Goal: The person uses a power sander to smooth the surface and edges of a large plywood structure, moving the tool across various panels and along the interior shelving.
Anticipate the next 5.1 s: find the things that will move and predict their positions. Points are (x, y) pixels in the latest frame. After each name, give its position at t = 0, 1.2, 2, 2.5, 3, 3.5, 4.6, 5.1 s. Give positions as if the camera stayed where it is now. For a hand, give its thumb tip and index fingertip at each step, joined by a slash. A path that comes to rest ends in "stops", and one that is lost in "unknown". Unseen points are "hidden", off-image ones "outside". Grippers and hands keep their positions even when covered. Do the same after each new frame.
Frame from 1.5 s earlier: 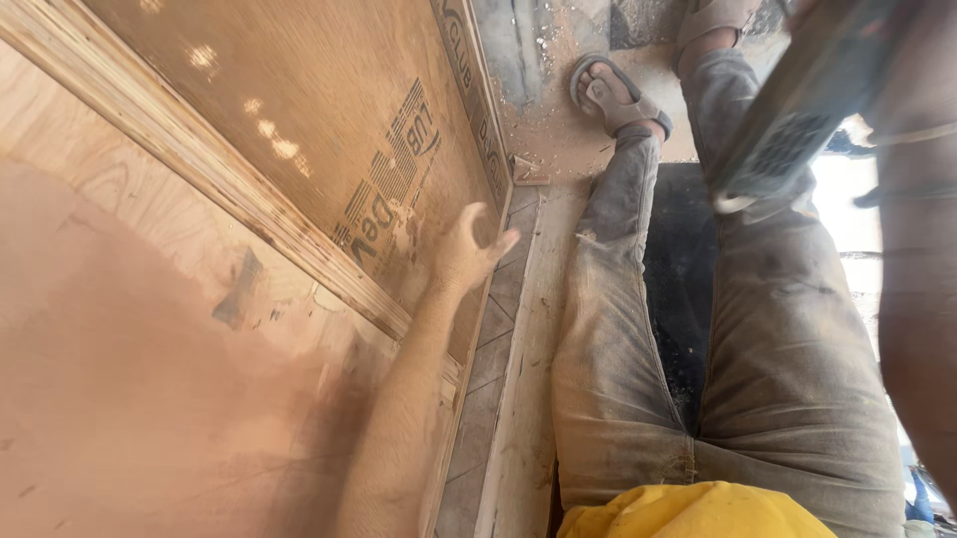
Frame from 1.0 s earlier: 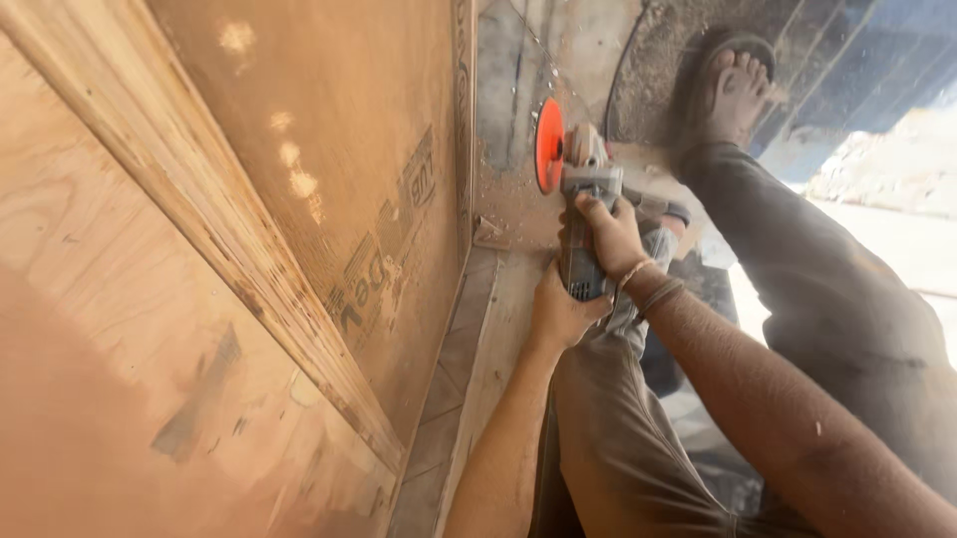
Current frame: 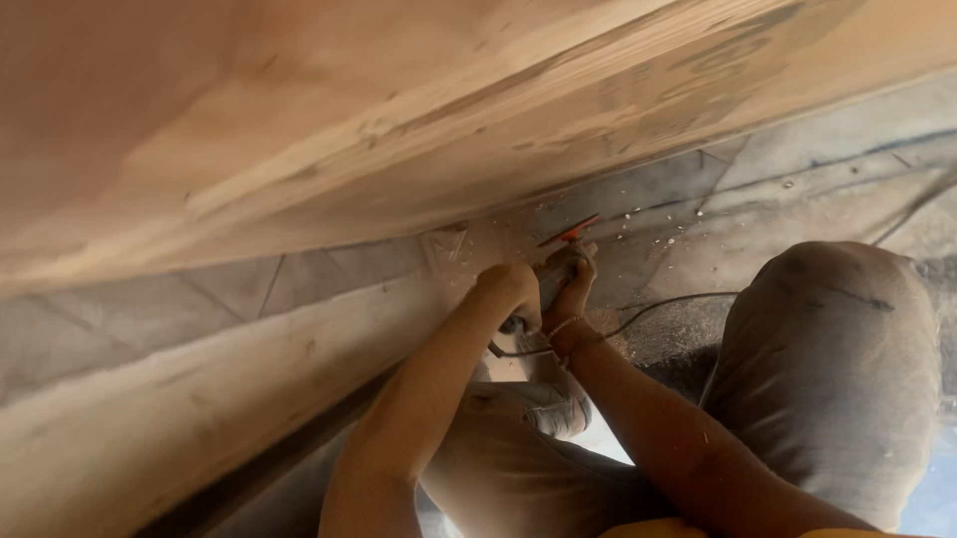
angle grinder sander with orange disc: (553, 273) (473, 235) (459, 243) (458, 242) (458, 241) (454, 244) (469, 235) (520, 216)
left hand: (526, 330)/(516, 304) (404, 281)/(401, 244) (402, 293)/(407, 243) (404, 296)/(392, 257) (405, 295)/(392, 256) (400, 296)/(389, 257) (411, 284)/(406, 252) (461, 265)/(458, 224)
right hand: (585, 242)/(561, 240) (509, 222)/(473, 213) (481, 228)/(449, 225) (482, 230)/(446, 226) (482, 229)/(450, 226) (478, 230)/(444, 227) (486, 227)/(456, 220) (541, 211)/(509, 206)

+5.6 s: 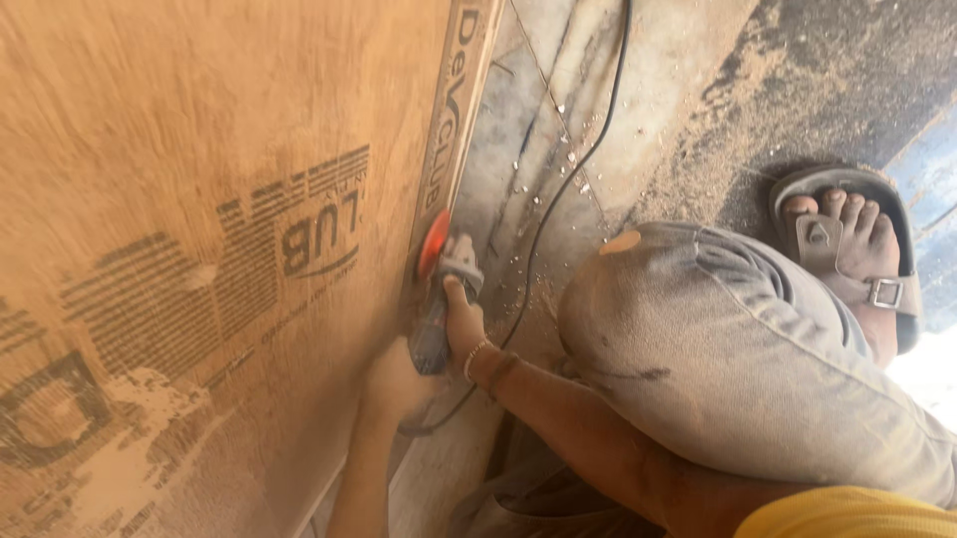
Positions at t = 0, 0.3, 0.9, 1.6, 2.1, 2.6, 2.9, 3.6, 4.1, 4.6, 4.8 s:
angle grinder sander with orange disc: (443, 287) (458, 232) (436, 327) (450, 225) (410, 82) (303, 172) (305, 190) (308, 162) (320, 143) (329, 159) (318, 184)
left hand: (444, 383)/(407, 349) (454, 333)/(425, 303) (442, 419)/(407, 393) (452, 333)/(417, 288) (450, 273)/(391, 192) (433, 230)/(356, 214) (428, 226)/(362, 208) (452, 217)/(382, 205) (462, 211)/(400, 194) (446, 179)/(402, 164) (433, 172)/(392, 159)
right hand: (447, 258)/(427, 279) (460, 207)/(440, 225) (443, 304)/(415, 318) (461, 204)/(442, 206) (403, 101)/(394, 63) (292, 314)/(281, 198) (307, 311)/(295, 235) (314, 279)/(308, 208) (325, 256)/(310, 176) (326, 280)/(303, 207) (315, 323)/(273, 250)

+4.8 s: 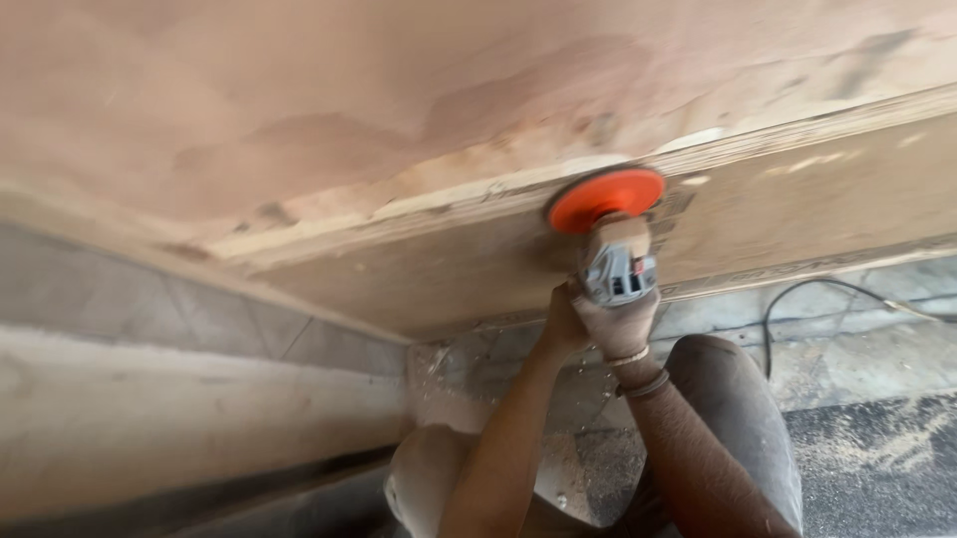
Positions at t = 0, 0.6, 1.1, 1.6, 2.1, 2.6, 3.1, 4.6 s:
angle grinder sander with orange disc: (615, 263) (541, 272) (531, 272) (578, 274) (725, 314) (722, 316) (588, 262) hidden
left hand: (622, 311)/(611, 288) (604, 319)/(599, 292) (607, 323)/(604, 294) (617, 326)/(599, 293) (662, 367)/(638, 336) (680, 396)/(662, 330) (627, 327)/(610, 300) unknown
right hand: (569, 284)/(599, 256) (521, 299)/(564, 259) (517, 306)/(556, 259) (552, 307)/(581, 272) (721, 333)/(712, 294) (655, 347)/(668, 313) (566, 310)/(583, 280) (461, 299)/(471, 275)

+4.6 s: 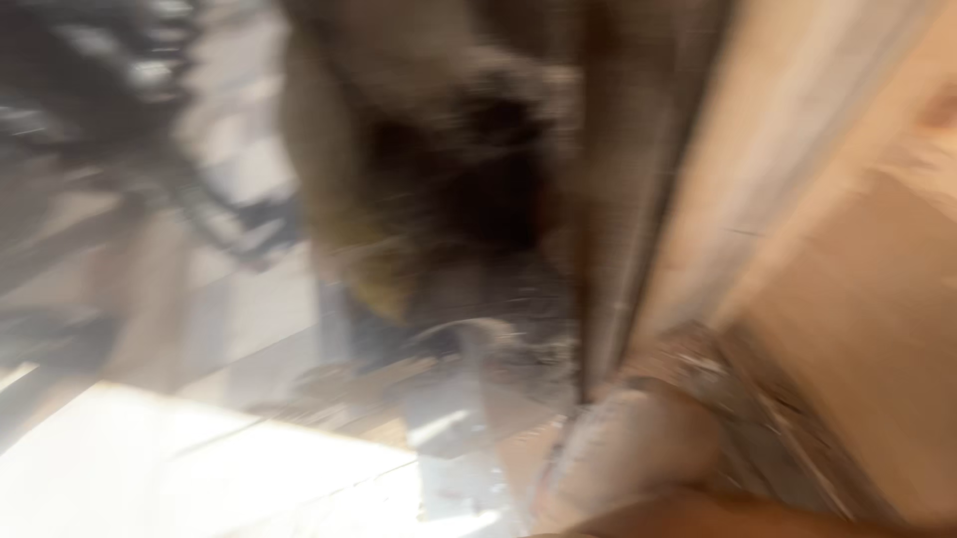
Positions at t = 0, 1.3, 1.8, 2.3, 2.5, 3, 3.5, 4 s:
right hand: (894, 416)/(937, 421) outside outside outside outside outside unknown

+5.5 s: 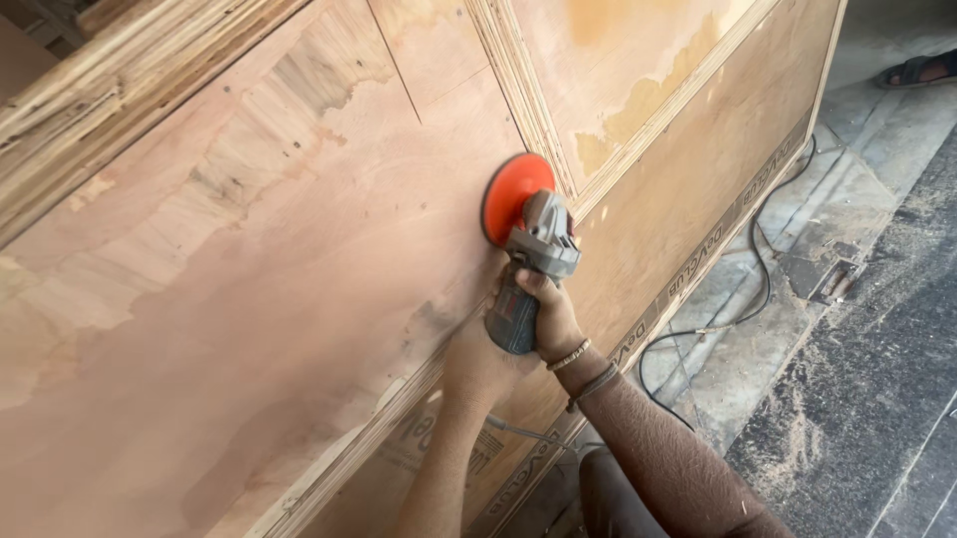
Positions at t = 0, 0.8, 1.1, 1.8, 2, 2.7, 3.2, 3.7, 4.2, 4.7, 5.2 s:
angle grinder sander with orange disc: (532, 251) (548, 61) (582, 235) (330, 190) (392, 157) (459, 169) (329, 295) (414, 213) (264, 294) (243, 197) outside
left hand: (545, 351)/(520, 326) (545, 213)/(515, 200) (568, 327)/(544, 319) (456, 302)/(433, 285) (482, 288)/(459, 276) (522, 281)/(492, 263) (469, 330)/(441, 303) (492, 314)/(465, 292) (394, 366)/(353, 327) (311, 263)/(272, 217) (119, 136)/(85, 84)
right hand: (524, 274)/(508, 263) (532, 76)/(509, 92) (572, 232)/(554, 239) (324, 269)/(333, 226) (367, 229)/(371, 189) (442, 225)/(438, 189) (352, 366)/(346, 313) (400, 287)/(393, 241) (256, 373)/(253, 328) (231, 285)/(244, 236) outside

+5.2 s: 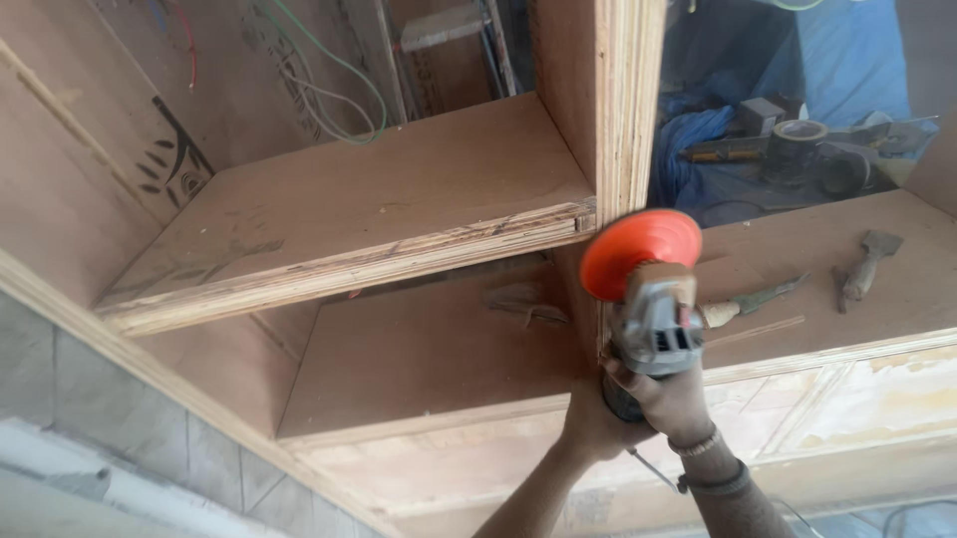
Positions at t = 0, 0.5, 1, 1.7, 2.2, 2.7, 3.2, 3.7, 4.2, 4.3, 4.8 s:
angle grinder sander with orange disc: (650, 321) (625, 328) (617, 327) (575, 327) (421, 339) (280, 344) (491, 290) (696, 97) outside outside outside
left hand: (665, 421)/(640, 353) (640, 424)/(620, 355) (635, 423)/(619, 362) (594, 414)/(574, 353) (506, 415)/(485, 357) (404, 397)/(398, 330) (554, 393)/(537, 348) (709, 295)/(680, 246) (667, 133)/(642, 110) (626, 126)/(609, 95) (316, 109)/(319, 66)
right hand: (612, 367)/(626, 323) (583, 371)/(627, 309) (581, 382)/(569, 364) (538, 374)/(549, 334) (394, 393)/(415, 345) (286, 406)/(316, 356) (463, 356)/(478, 325) (639, 176)/(655, 93) outside outside (62, 90)/(144, 52)

